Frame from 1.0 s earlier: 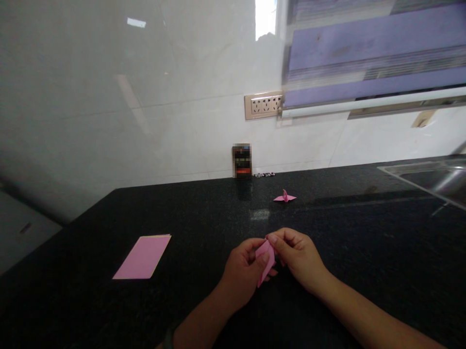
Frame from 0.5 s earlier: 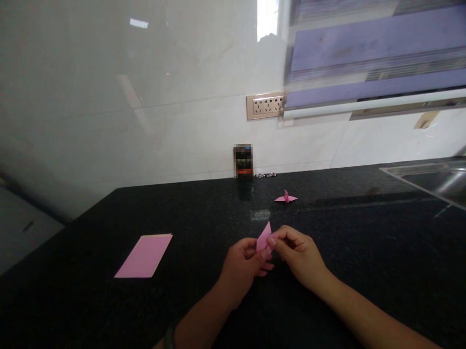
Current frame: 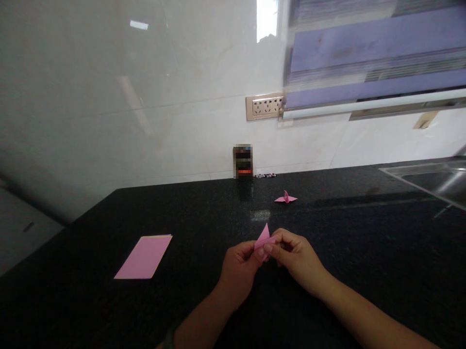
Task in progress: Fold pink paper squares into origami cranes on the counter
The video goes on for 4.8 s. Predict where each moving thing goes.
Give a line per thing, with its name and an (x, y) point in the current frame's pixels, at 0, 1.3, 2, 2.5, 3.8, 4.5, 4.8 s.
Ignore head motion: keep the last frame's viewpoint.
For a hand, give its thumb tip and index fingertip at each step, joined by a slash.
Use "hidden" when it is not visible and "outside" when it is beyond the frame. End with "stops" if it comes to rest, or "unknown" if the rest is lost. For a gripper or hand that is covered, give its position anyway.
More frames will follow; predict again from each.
partly folded pink origami paper: (264, 242) (266, 261) (262, 247) (266, 256) (265, 246) (261, 247) (258, 245)
left hand: (266, 250)/(272, 253) (266, 251)/(270, 265) (263, 245)/(265, 250) (267, 252)/(267, 262) (258, 244)/(260, 252) (258, 243)/(262, 254) (253, 242)/(257, 251)
right hand: (266, 246)/(269, 252) (270, 240)/(273, 258) (263, 250)/(271, 264) (267, 245)/(267, 248) (270, 240)/(271, 247) (267, 242)/(268, 251) (269, 238)/(271, 256)

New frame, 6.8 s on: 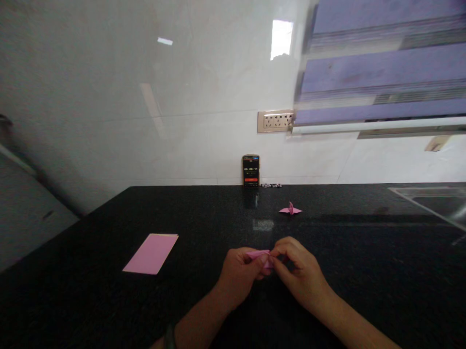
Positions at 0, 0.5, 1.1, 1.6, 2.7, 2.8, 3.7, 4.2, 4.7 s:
partly folded pink origami paper: (263, 258) (261, 256) (261, 256) (264, 256) (264, 260) (264, 260) (269, 268) (262, 250) (261, 248)
left hand: (268, 255)/(272, 257) (265, 252)/(274, 260) (262, 249)/(268, 254) (266, 253)/(267, 252) (266, 252)/(267, 258) (265, 253)/(267, 259) (267, 261)/(264, 263) (263, 253)/(266, 255) (262, 251)/(265, 251)
right hand: (275, 257)/(271, 259) (276, 264)/(267, 264) (276, 257)/(267, 254) (271, 251)/(271, 262) (271, 255)/(271, 266) (270, 256)/(271, 266) (272, 255)/(271, 253) (281, 244)/(277, 247) (275, 253)/(265, 246)

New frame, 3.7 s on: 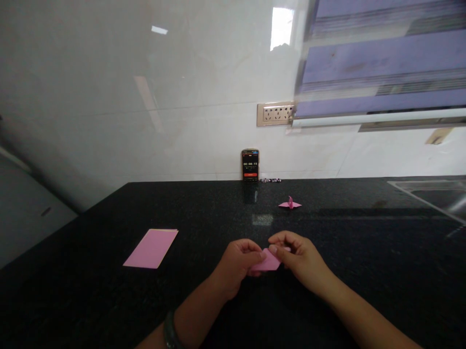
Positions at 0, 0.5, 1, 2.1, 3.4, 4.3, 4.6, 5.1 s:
partly folded pink origami paper: (269, 261) (262, 243) (261, 241) (266, 245) (262, 245) (263, 253) stops
left hand: (267, 254)/(264, 255) (262, 246)/(266, 248) (262, 244)/(265, 244) (265, 248)/(270, 249) (268, 249)/(266, 242) (266, 249)/(259, 250) (262, 247)/(255, 239) (265, 247)/(257, 241)
right hand: (271, 248)/(270, 245) (281, 237)/(277, 240) (275, 245)/(264, 239) (272, 248)/(274, 254) (274, 247)/(270, 250) (272, 249)/(268, 251) (277, 252)/(269, 257) (277, 253)/(269, 255)

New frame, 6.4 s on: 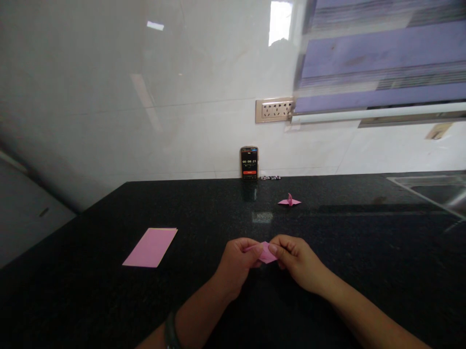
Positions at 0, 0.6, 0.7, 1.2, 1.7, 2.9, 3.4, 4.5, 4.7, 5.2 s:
partly folded pink origami paper: (266, 252) (264, 249) (264, 240) (256, 249) (259, 254) (264, 257) (263, 250) (266, 258) (265, 252) (268, 249)
left hand: (265, 245)/(267, 251) (256, 234)/(263, 240) (256, 234)/(259, 229) (256, 234)/(261, 247) (253, 233)/(263, 241) (264, 247)/(271, 256) (268, 250)/(268, 248) (266, 251)/(267, 257) (263, 245)/(269, 250) (264, 245)/(264, 251)
right hand: (270, 247)/(271, 259) (271, 244)/(278, 260) (275, 237)/(276, 250) (272, 245)/(267, 244) (270, 251)/(264, 253) (278, 252)/(267, 256) (269, 250)/(264, 250) (271, 252)/(270, 261) (274, 247)/(272, 256) (274, 242)/(274, 246)

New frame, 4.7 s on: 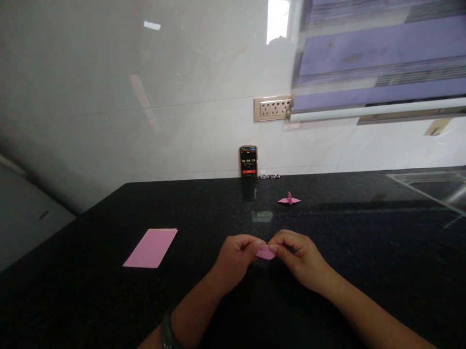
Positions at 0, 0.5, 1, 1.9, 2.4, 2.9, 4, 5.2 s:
partly folded pink origami paper: (265, 251) (267, 248) (257, 240) (268, 249) (266, 251) (264, 252) (265, 249) (267, 256)
left hand: (263, 244)/(269, 249) (264, 244)/(264, 250) (257, 237)/(260, 238) (270, 250)/(270, 249) (268, 248)/(268, 249) (270, 254)/(269, 251) (269, 249)/(269, 248) (267, 247)/(269, 255)
right hand: (273, 246)/(272, 255) (274, 241)/(273, 245) (267, 250)/(271, 243) (272, 247)/(269, 249) (279, 252)/(271, 259) (277, 252)/(268, 256) (272, 250)/(267, 253) (276, 251)/(273, 260)

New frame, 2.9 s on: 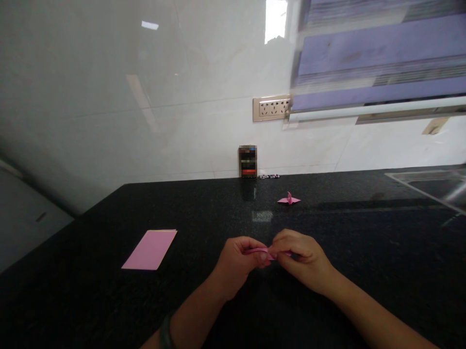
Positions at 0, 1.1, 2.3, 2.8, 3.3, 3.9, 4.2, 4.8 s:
partly folded pink origami paper: (265, 253) (265, 250) (267, 256) (265, 255) (264, 243) (265, 249) (265, 243) (266, 242)
left hand: (271, 254)/(269, 252) (269, 250)/(270, 248) (267, 248)/(270, 256) (263, 247)/(266, 255) (265, 243)/(266, 251) (265, 246)/(266, 255) (263, 242)/(268, 247) (266, 246)/(270, 247)
right hand: (278, 253)/(269, 257) (272, 251)/(267, 254) (276, 252)/(274, 261) (271, 254)/(270, 261) (270, 244)/(270, 253) (269, 247)/(274, 260) (270, 244)/(269, 253) (270, 244)/(271, 247)

